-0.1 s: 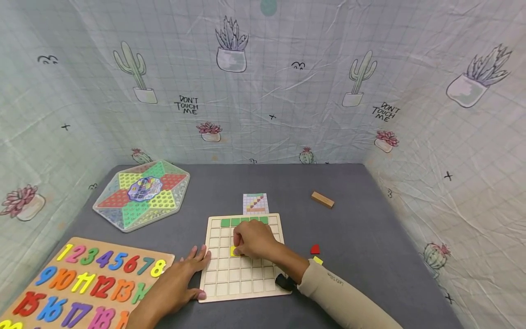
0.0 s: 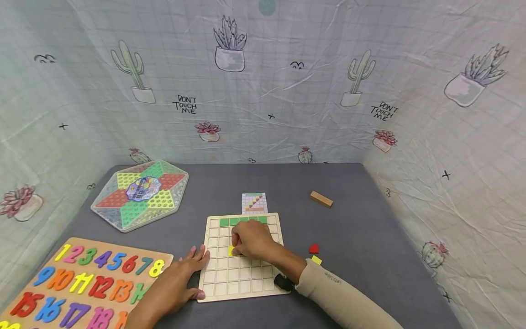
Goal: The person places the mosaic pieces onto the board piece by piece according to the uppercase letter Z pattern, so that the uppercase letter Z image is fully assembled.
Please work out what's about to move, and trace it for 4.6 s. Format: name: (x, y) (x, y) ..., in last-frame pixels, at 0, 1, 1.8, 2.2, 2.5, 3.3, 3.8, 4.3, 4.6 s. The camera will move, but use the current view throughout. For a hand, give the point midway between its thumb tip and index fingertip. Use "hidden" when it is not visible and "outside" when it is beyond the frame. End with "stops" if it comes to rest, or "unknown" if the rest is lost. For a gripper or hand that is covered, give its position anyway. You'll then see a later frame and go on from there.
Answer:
red quarter-circle tile: (314, 249) (314, 249) (314, 249) (314, 248) (313, 248) (288, 249) (249, 258) (233, 263) (232, 262)
right hand: (232, 252) (283, 241) (312, 259) (312, 251) (313, 251) (284, 249) (248, 260) (234, 261) (232, 262)

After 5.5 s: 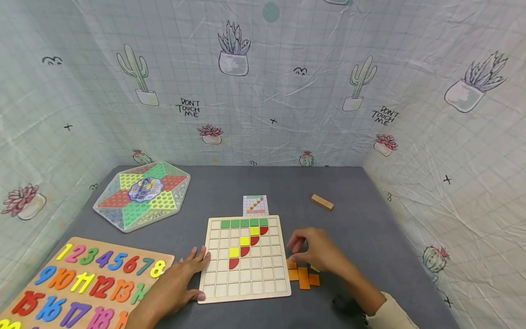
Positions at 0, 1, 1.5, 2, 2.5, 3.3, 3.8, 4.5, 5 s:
yellow square tile: (315, 268) (315, 262) (290, 256) (253, 259) (228, 265) (223, 264) stops
right hand: (288, 256) (312, 264) (288, 256) (251, 259) (228, 264) (223, 264) (238, 257) (288, 266) (287, 261)

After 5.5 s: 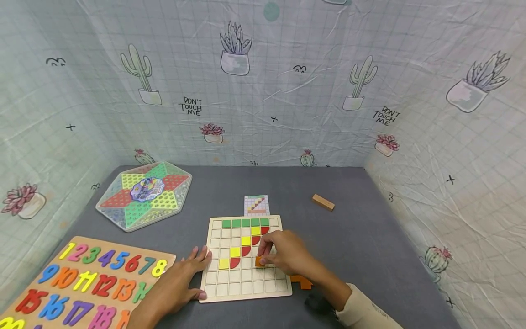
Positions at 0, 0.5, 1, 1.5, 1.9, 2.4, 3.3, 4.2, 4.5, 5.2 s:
orange square tile: (261, 261) (234, 271) (225, 272) (223, 275) stops
orange square tile: (295, 278) (295, 278) (295, 278) (295, 278) (295, 278) (295, 278) (287, 263) (235, 275) stops
right hand: (257, 262) (230, 270) (222, 270) (222, 276) (237, 269) (279, 269) (282, 262) (234, 275) (234, 276) (276, 267)

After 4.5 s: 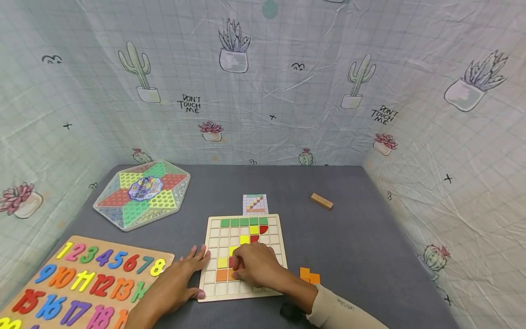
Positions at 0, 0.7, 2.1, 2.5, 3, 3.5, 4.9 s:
orange square tile: (305, 272) hidden (269, 268) (247, 271) stops
orange square tile: (306, 281) (306, 281) (306, 281) (306, 281) (306, 281) (306, 281) (271, 268)
right hand: (233, 275) (276, 266) (269, 268) (247, 271) (244, 274) (276, 271) (272, 269)

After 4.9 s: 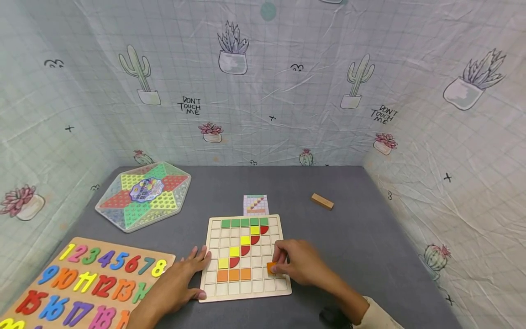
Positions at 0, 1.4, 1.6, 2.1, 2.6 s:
orange square tile: (271, 268) (257, 273) stops
orange square tile: (316, 280) (316, 280) (316, 280) (312, 279) (272, 273)
right hand: (272, 269) (286, 271) (304, 275) (311, 282) (274, 274)

